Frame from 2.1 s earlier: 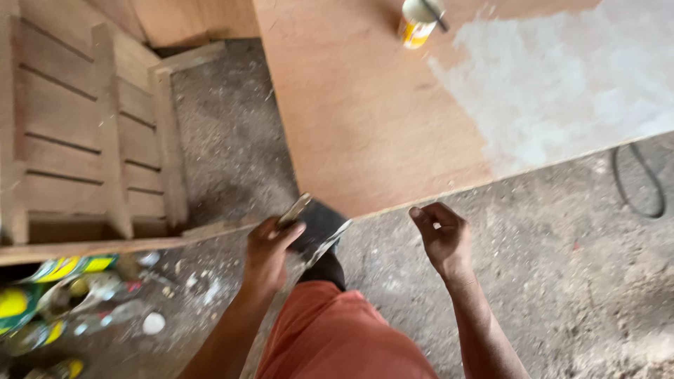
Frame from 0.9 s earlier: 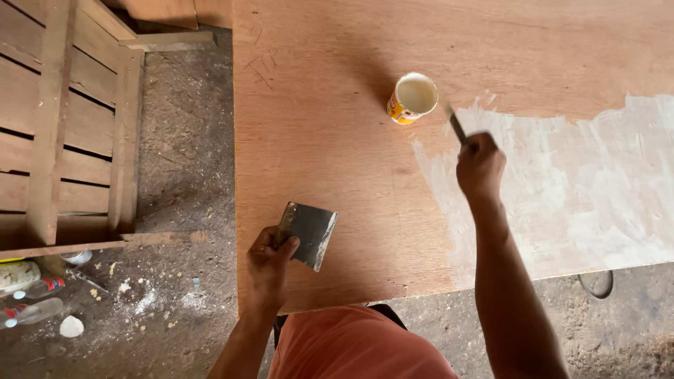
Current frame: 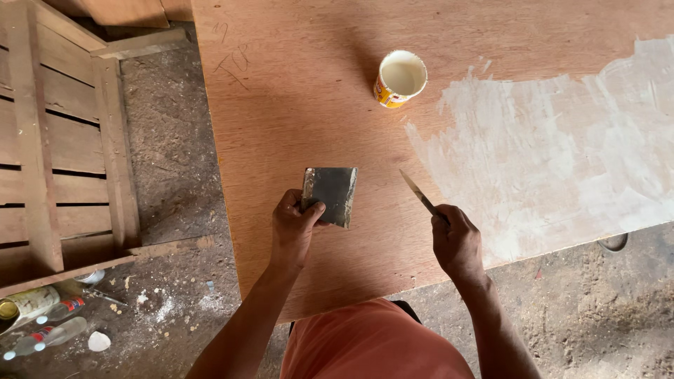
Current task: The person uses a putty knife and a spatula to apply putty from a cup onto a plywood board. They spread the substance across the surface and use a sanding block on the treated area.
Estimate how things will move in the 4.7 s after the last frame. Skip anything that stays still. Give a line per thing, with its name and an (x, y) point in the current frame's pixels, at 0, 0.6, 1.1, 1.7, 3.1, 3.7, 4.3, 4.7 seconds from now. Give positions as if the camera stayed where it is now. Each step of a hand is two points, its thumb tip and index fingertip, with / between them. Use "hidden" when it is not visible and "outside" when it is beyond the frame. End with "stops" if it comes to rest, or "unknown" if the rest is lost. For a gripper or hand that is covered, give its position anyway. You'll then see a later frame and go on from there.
dark square metal putty scraper: (331, 195) (271, 192) (424, 264) (456, 300) (466, 279) (463, 276) (463, 275) (471, 282)
narrow knife with black handle: (425, 201) (527, 269) (537, 313) (478, 339) (486, 325) (494, 327) (485, 331) (499, 339)
left hand: (323, 202)/(315, 199) (273, 210)/(265, 209) (417, 267)/(407, 256) (446, 298)/(441, 293) (465, 292)/(454, 257) (456, 286)/(453, 263) (454, 283)/(457, 262) (463, 292)/(460, 264)
right hand: (438, 215)/(437, 212) (526, 292)/(524, 288) (516, 321)/(511, 315) (457, 338)/(458, 328) (460, 328)/(463, 324) (463, 327)/(467, 323) (454, 332)/(460, 326) (469, 337)/(471, 336)

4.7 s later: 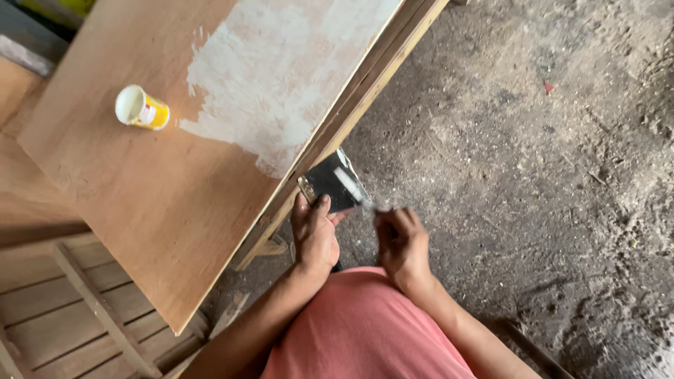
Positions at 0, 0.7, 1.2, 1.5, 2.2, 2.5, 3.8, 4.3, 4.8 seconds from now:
dark square metal putty scraper: (331, 183) (332, 180) (337, 174) (329, 178) (343, 179) (353, 175) (141, 288) (223, 241) (247, 229)
narrow knife with black handle: (365, 200) (373, 199) (364, 199) (368, 188) (382, 193) (389, 187) (342, 96) (233, 69) (233, 77)
left hand: (323, 196)/(311, 181) (324, 191)/(319, 178) (327, 188)/(322, 177) (322, 191)/(317, 178) (332, 186)/(328, 171) (337, 177)/(341, 164) (148, 283)/(150, 287) (215, 250)/(209, 250) (242, 239)/(240, 238)
right hand: (381, 216)/(381, 214) (388, 215)/(387, 207) (381, 213)/(380, 206) (381, 207)/(379, 201) (394, 205)/(396, 202) (404, 198)/(401, 195) (353, 99)/(353, 96) (237, 51)/(235, 53) (232, 63)/(233, 61)

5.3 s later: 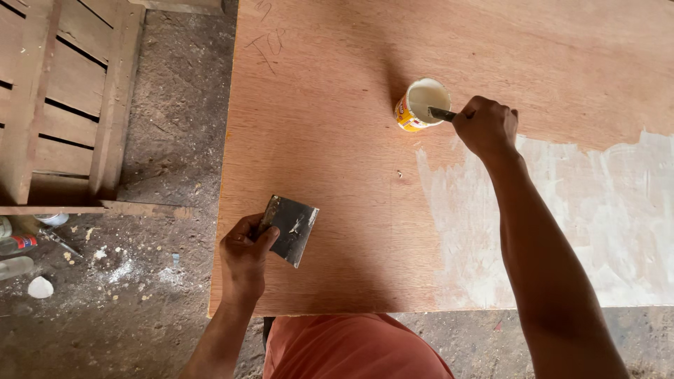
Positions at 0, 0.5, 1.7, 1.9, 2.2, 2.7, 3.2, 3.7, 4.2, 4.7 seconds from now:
dark square metal putty scraper: (288, 227) (304, 229) (314, 236) (315, 236) (305, 236) stops
narrow knife with black handle: (439, 114) (446, 156) (468, 124) (451, 101) (437, 116) (458, 118) (406, 190) (432, 244) (458, 118) (454, 111)
left hand: (276, 229)/(274, 219) (291, 230)/(289, 220) (300, 235)/(300, 225) (300, 235)/(299, 224) (291, 236)/(291, 226) stops
right hand: (464, 117)/(464, 122) (471, 162)/(473, 166) (500, 132)/(493, 135) (477, 107)/(471, 103) (455, 115)/(456, 114) (487, 123)/(483, 128) (429, 201)/(427, 201) (449, 262)/(445, 260) (493, 127)/(487, 129) (480, 114)/(478, 118)

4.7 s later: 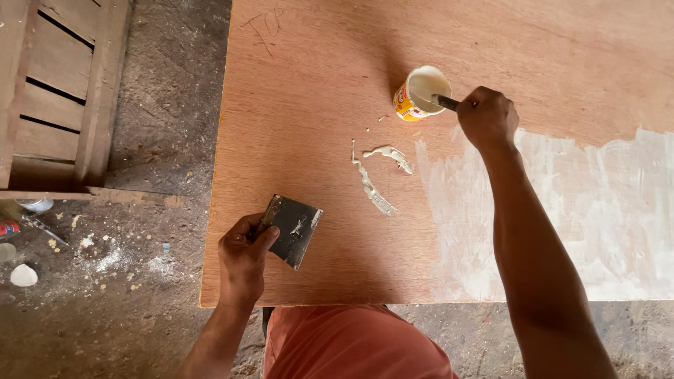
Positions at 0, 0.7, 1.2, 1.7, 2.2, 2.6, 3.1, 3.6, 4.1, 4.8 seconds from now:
dark square metal putty scraper: (291, 230) (299, 231) (304, 231) (308, 229) (328, 237) stops
narrow knife with black handle: (442, 101) (434, 231) (436, 283) (468, 154) (463, 93) (446, 86) (459, 101) (476, 143) (469, 179) (394, 66)
yellow and white putty cup: (422, 94) (422, 94) (422, 94) (422, 94) (422, 94) (419, 102) (436, 98) (406, 80) (378, 69) (378, 69)
left hand: (275, 229)/(274, 218) (282, 228)/(283, 216) (289, 229)/(289, 217) (292, 225)/(293, 214) (350, 197)/(329, 149) (417, 137)/(407, 67) (426, 125)/(446, 66) (403, 102)/(403, 40) (372, 106)/(335, 42) (265, 243)/(247, 223)
right hand: (468, 105)/(466, 109) (456, 239)/(452, 242) (448, 304)/(443, 293) (488, 172)/(484, 172) (492, 105)/(484, 108) (459, 97)/(458, 99) (468, 112)/(470, 123) (489, 158)/(487, 156) (483, 213)/(477, 197) (385, 116)/(388, 92)

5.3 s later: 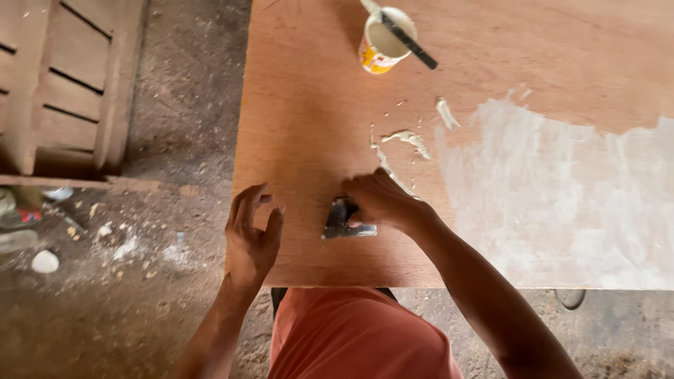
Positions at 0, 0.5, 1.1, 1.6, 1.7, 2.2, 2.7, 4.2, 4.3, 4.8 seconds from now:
dark square metal putty scraper: (348, 218) (473, 96) (410, 97) (419, 104) (413, 100) (363, 196) (376, 248) (423, 249) (392, 222) (441, 276)
left hand: (277, 209)/(263, 187) (286, 211)/(273, 190) (293, 211)/(283, 189) (287, 208)/(277, 187) (284, 207)/(274, 185) (291, 205)/(281, 185) (296, 199)/(275, 166) (311, 224)/(271, 172) (311, 226)/(274, 172) (315, 220)/(275, 166)
right hand: (354, 220)/(353, 196) (484, 101)/(485, 94) (423, 107)/(411, 95) (429, 107)/(420, 101) (422, 109)/(412, 104) (371, 203)/(356, 195) (400, 248)/(367, 235) (431, 229)/(404, 234) (403, 205)/(371, 206) (444, 269)/(428, 273)

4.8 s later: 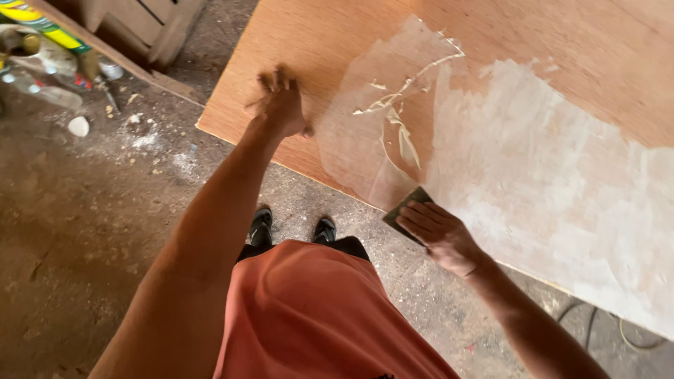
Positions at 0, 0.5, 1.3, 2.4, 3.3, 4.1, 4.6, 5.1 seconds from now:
dark square metal putty scraper: (409, 214) (417, 97) (391, 76) (397, 113) (395, 118) (409, 124) (460, 159) (417, 109)
left hand: (311, 135)/(292, 71) (311, 130)/(289, 65) (295, 137)/(299, 75) (281, 126)/(296, 80) (296, 145)/(289, 79) (301, 154)/(293, 97) (298, 149)/(291, 86) (302, 150)/(293, 82)
right hand: (418, 225)/(399, 218) (437, 109)/(418, 96) (402, 92)/(394, 80) (413, 125)/(394, 110) (423, 120)/(384, 114) (426, 117)/(409, 117) (485, 159)/(453, 158) (438, 112)/(417, 107)

